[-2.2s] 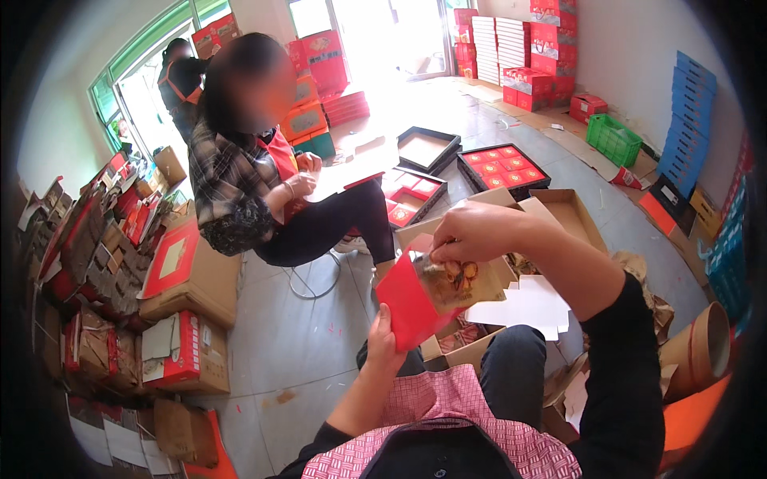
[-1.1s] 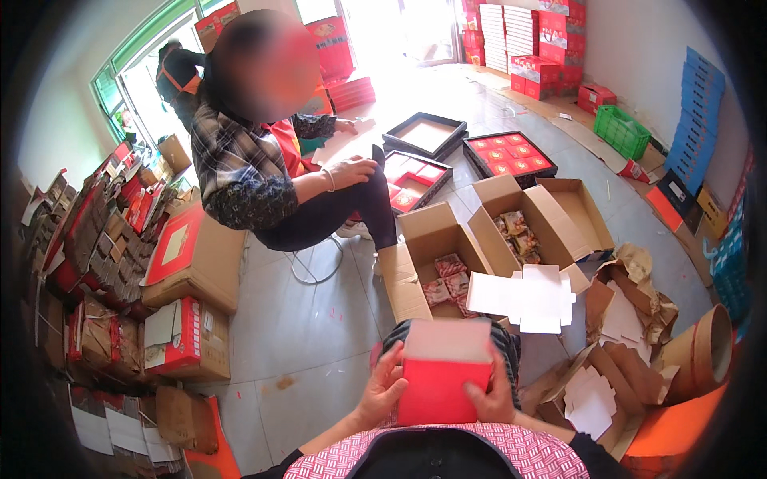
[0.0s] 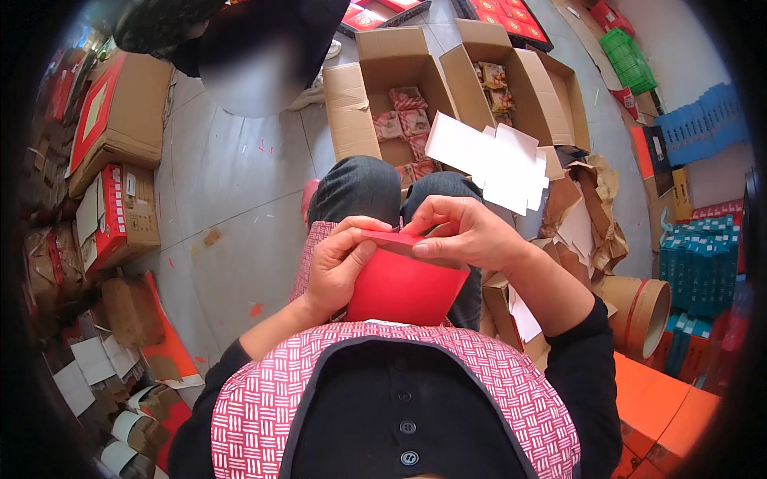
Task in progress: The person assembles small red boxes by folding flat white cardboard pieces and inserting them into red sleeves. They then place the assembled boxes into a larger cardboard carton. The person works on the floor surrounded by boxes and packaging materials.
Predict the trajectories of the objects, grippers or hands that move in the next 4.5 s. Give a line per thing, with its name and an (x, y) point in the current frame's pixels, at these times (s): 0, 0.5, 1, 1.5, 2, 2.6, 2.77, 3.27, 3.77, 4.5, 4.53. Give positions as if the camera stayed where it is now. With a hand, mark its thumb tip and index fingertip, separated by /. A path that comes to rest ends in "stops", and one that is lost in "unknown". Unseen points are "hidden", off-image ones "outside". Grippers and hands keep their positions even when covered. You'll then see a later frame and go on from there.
small red gift box: (405, 280) (401, 270) (396, 272) (403, 271) (403, 289) (413, 260) (417, 267) (426, 258) (449, 58) (471, 35) (474, 38)
left hand: (374, 243)/(386, 239) (395, 265)/(390, 240) (394, 260)/(385, 235) (382, 257)/(379, 238) (386, 260)/(379, 237) (311, 224)/(370, 185) (356, 265)/(363, 207) (398, 265)/(375, 208) (367, 62)/(375, 82) (388, 112)/(396, 114) (391, 112)/(399, 115)
right hand: (415, 247)/(409, 233) (415, 240)/(398, 220) (419, 247)/(401, 235) (447, 246)/(441, 244) (439, 265)/(440, 239) (416, 267)/(431, 218) (409, 278)/(423, 222) (458, 226)/(427, 227) (466, 102)/(459, 100) (479, 50)/(473, 56) (483, 49)/(475, 55)

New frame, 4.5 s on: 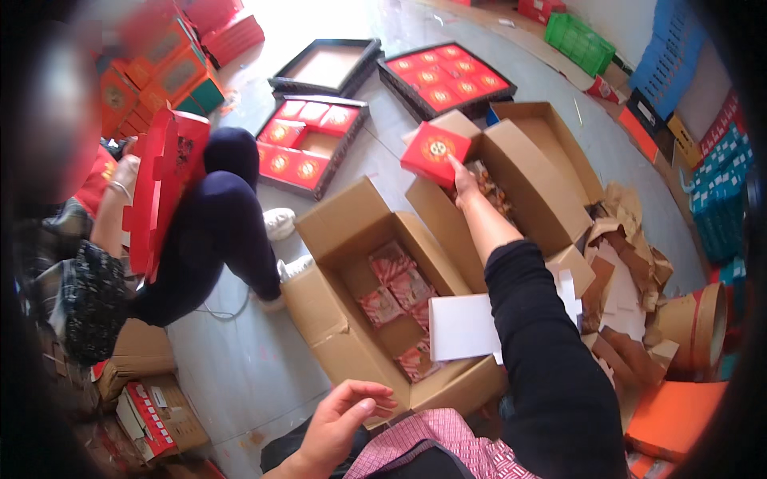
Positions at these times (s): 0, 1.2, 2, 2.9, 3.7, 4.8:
flat red-and-white box blank: (477, 325) (534, 339) outside outside (170, 411) outside
spare flat white box blanks: hidden hidden hidden hidden (543, 257) (595, 468)
left hand: (370, 401)/(381, 390) outside/(486, 478) outside outside unknown
right hand: (450, 153)/(444, 161) (516, 340)/(516, 335) outside (580, 434)/(543, 442) (559, 298)/(557, 296) outside

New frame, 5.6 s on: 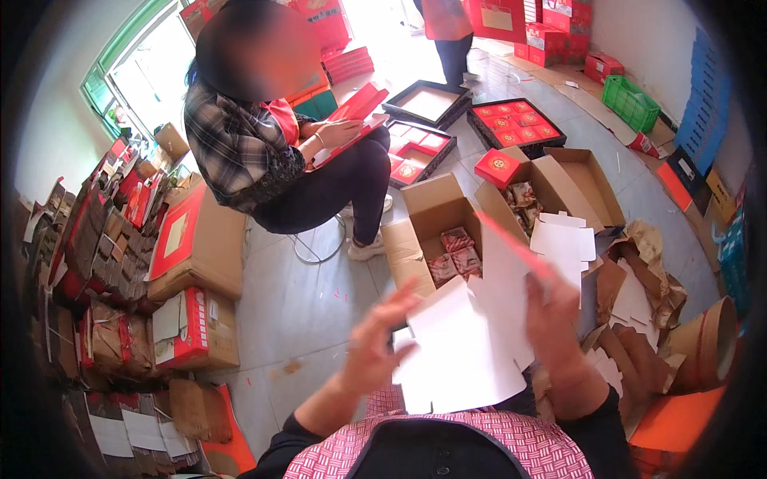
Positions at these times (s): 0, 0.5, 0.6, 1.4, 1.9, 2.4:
flat red-and-white box blank: (477, 329) (488, 305) (490, 311) (427, 235) (466, 233) (476, 309)
left hand: (417, 345)/(420, 302) (408, 324)/(420, 307) (410, 320)/(418, 309) (376, 281)/(367, 281) (428, 343)/(433, 318) (397, 372)/(412, 355)
right hand: (527, 276)/(526, 254) (556, 244)/(554, 230) (554, 241)/(552, 226) (582, 228)/(572, 223) (546, 252)/(547, 235) (531, 292)/(522, 280)

